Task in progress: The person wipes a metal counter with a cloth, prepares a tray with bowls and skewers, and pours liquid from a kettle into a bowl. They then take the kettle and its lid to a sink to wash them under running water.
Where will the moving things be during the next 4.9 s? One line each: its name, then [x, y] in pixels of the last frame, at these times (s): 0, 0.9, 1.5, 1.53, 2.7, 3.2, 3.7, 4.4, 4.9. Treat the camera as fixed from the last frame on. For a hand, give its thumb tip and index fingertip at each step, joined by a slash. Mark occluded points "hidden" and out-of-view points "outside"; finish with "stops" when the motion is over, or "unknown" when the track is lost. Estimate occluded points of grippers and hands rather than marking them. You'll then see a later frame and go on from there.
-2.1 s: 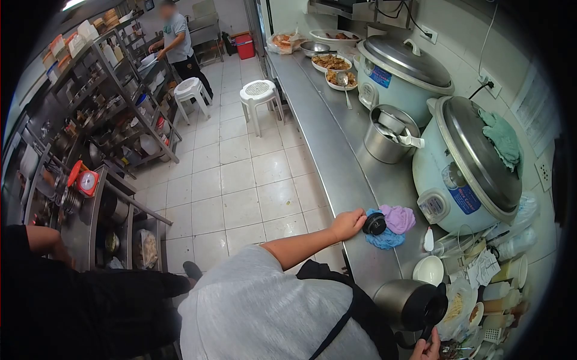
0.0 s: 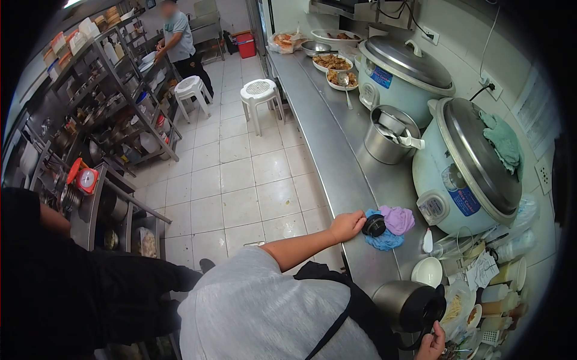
steel kettle with black top and handle: [409, 306] [410, 306] [415, 308] [416, 309] [429, 318] [428, 317] [429, 319] [436, 321] [424, 328]
right hand: [428, 335]/[435, 324] [429, 334]/[435, 323] [412, 339]/[408, 341] [415, 340]/[411, 343] [449, 316]/[447, 322] [448, 310]/[448, 316] [448, 311]/[449, 317] [453, 334]/[454, 335] [426, 356]/[428, 358]

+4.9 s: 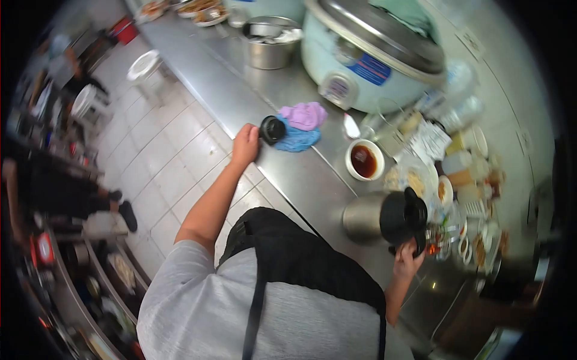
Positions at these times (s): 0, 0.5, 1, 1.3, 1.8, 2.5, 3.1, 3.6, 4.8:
steel kettle with black top and handle: [386, 218] [349, 229] [164, 153] [116, 108] [90, 68] [85, 50] [88, 35] [93, 25] [84, 22]
black round kettle lid: [271, 130] [188, 218] [122, 207] [93, 163] [73, 142] [65, 94] [62, 89] [77, 50] [73, 46]
left hand: [256, 128]/[257, 132] [184, 229]/[189, 231] [125, 216]/[126, 215] [97, 168]/[97, 165] [76, 145]/[74, 142] [59, 98]/[66, 91] [58, 92]/[63, 87] [74, 51]/[78, 48] [71, 48]/[74, 45]
right hand: [405, 248]/[410, 250] [387, 250]/[390, 244] [193, 143]/[204, 141] [134, 92]/[145, 91] [100, 57]/[107, 56] [91, 41]/[95, 41] [92, 30]/[94, 30] [96, 21]/[97, 21] [87, 19]/[88, 20]

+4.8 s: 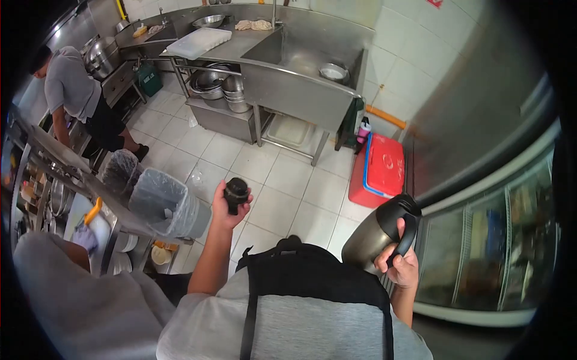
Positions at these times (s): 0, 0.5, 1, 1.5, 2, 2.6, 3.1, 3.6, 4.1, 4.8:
steel kettle with black top and handle: [380, 234] [338, 69] [318, 60] [316, 58] [318, 51] [320, 53] [291, 67] stops
black round kettle lid: [236, 192] [186, 150] [203, 68] [189, 68] [221, 41] [225, 43] stops
left hand: [222, 180]/[242, 185] [174, 147]/[187, 142] [193, 66]/[205, 64] [180, 66]/[190, 66] [215, 37]/[221, 41] [218, 40]/[229, 41] [219, 39]/[230, 42] stops
right hand: [402, 259]/[401, 220] [346, 41]/[342, 44] [303, 41]/[307, 43] [287, 58]/[291, 57] [292, 56]/[294, 55] [293, 55]/[295, 57] [299, 60]/[305, 60] [280, 22]/[280, 23] [287, 31]/[287, 31] [281, 22]/[281, 22]

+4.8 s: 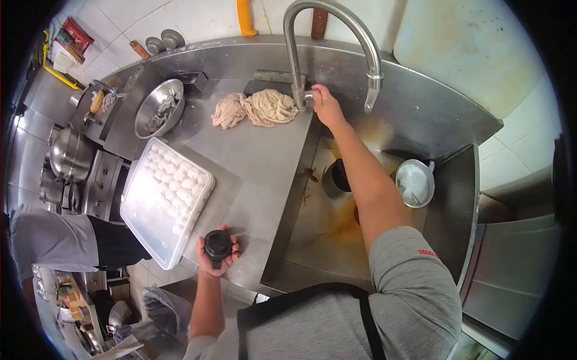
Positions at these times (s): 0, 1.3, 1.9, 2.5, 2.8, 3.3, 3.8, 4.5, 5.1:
black round kettle lid: [217, 245] [372, 147] [365, 152] [367, 149] [369, 152] [370, 145] [371, 138] [371, 145] [371, 160]
blue and green sponge: [431, 166] [433, 164] [415, 175] [414, 184] [404, 153] [358, 136] [390, 128] [377, 127] [412, 157]
left hand: [198, 236]/[224, 226] [373, 131]/[372, 139] [366, 138]/[366, 145] [367, 135]/[363, 140] [363, 132]/[365, 137] [352, 140]/[351, 140] [352, 117]/[353, 126] [362, 132]/[365, 133] [371, 142]/[376, 154]
right hand: [315, 93]/[314, 88] [427, 164]/[437, 164] [419, 178]/[424, 167] [416, 175]/[416, 173] [407, 152]/[420, 132] [358, 139]/[364, 122] [387, 124]/[388, 111] [376, 124]/[367, 123] [407, 156]/[412, 151]

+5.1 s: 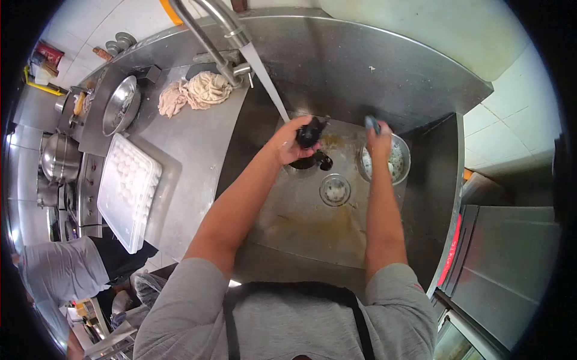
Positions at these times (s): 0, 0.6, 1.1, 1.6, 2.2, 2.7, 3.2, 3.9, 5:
black round kettle lid: [309, 133] [303, 129] [279, 108] [284, 104] [279, 103] [290, 104] [288, 105] [284, 106] [286, 90]
blue and green sponge: [372, 127] [385, 138] [276, 113] [289, 105] [284, 99] [298, 86] [243, 115] [298, 113] [286, 130]
left hand: [305, 112]/[316, 126] [293, 112]/[306, 115] [263, 96]/[280, 92] [263, 92]/[275, 78] [258, 85]/[266, 82] [272, 81]/[277, 67] [241, 64]/[273, 68] [252, 65]/[267, 79] [283, 84]/[278, 67]
right hand: [370, 126]/[377, 120] [400, 134]/[387, 125] [286, 116]/[282, 101] [293, 102]/[289, 90] [297, 100]/[295, 84] [307, 66]/[294, 64] [241, 115]/[241, 101] [307, 70]/[290, 75] [297, 86]/[268, 94]

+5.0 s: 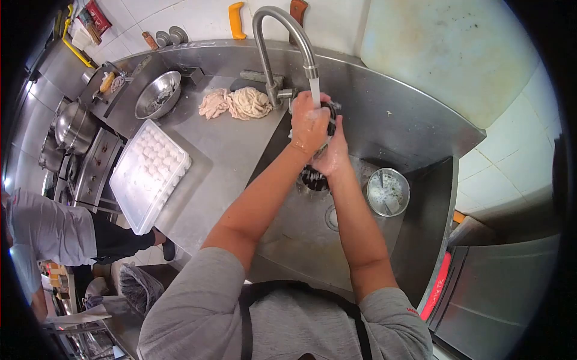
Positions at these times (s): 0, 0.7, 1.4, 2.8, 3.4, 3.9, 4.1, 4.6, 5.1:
black round kettle lid: [329, 118] [313, 127] [322, 133] [356, 154] [339, 137] [314, 121] [320, 119] [311, 124] [319, 130]
blue and green sponge: [321, 148] [329, 122] [398, 177] [364, 166] [390, 193] stops
left hand: [328, 113]/[326, 99] [312, 107]/[317, 109] [307, 118]/[321, 118] [353, 128]/[350, 136] [327, 123]/[331, 123] [314, 112]/[321, 113] [318, 124]/[311, 106] [301, 110]/[314, 114] [311, 111]/[322, 125]
right hand: [334, 117]/[310, 118] [323, 129]/[327, 117] [394, 172]/[402, 175] [364, 166]/[369, 154] [348, 129]/[329, 127] [318, 106]/[317, 103] [333, 106]/[318, 109] [308, 121]/[318, 105] [326, 111]/[320, 116]

